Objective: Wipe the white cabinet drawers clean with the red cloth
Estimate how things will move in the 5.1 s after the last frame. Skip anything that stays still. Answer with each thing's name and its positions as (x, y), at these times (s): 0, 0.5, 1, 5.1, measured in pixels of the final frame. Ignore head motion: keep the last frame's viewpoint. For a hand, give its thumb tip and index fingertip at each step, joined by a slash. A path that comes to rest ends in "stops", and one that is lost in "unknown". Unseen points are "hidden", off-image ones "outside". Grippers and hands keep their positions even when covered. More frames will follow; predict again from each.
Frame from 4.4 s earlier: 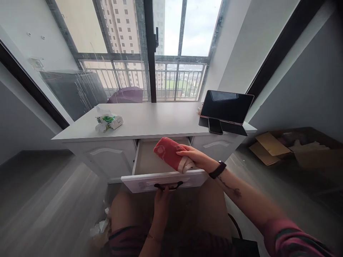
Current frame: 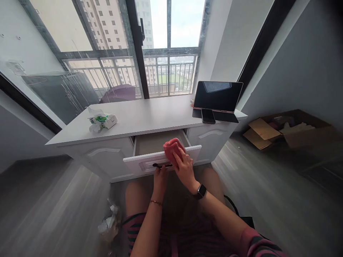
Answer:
red cloth with white trim: (174, 151) (132, 164) (164, 159) (157, 213)
white drawer with black handle: (162, 161) hidden hidden (160, 142)
right hand: (176, 162)/(173, 151) (141, 171)/(132, 168) (170, 165)/(164, 163) (172, 197)/(165, 204)

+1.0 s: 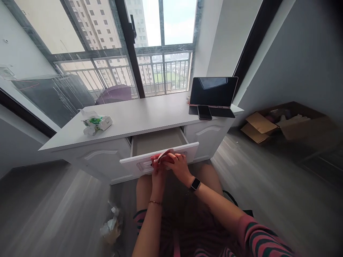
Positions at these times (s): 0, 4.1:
red cloth with white trim: (162, 158) (157, 213)
right hand: (169, 164)/(162, 162) (171, 196)/(164, 204)

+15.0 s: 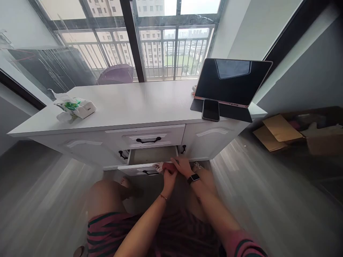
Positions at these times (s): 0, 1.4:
red cloth with white trim: (167, 168) (134, 171)
left hand: (175, 169)/(171, 169) (145, 172)/(141, 172)

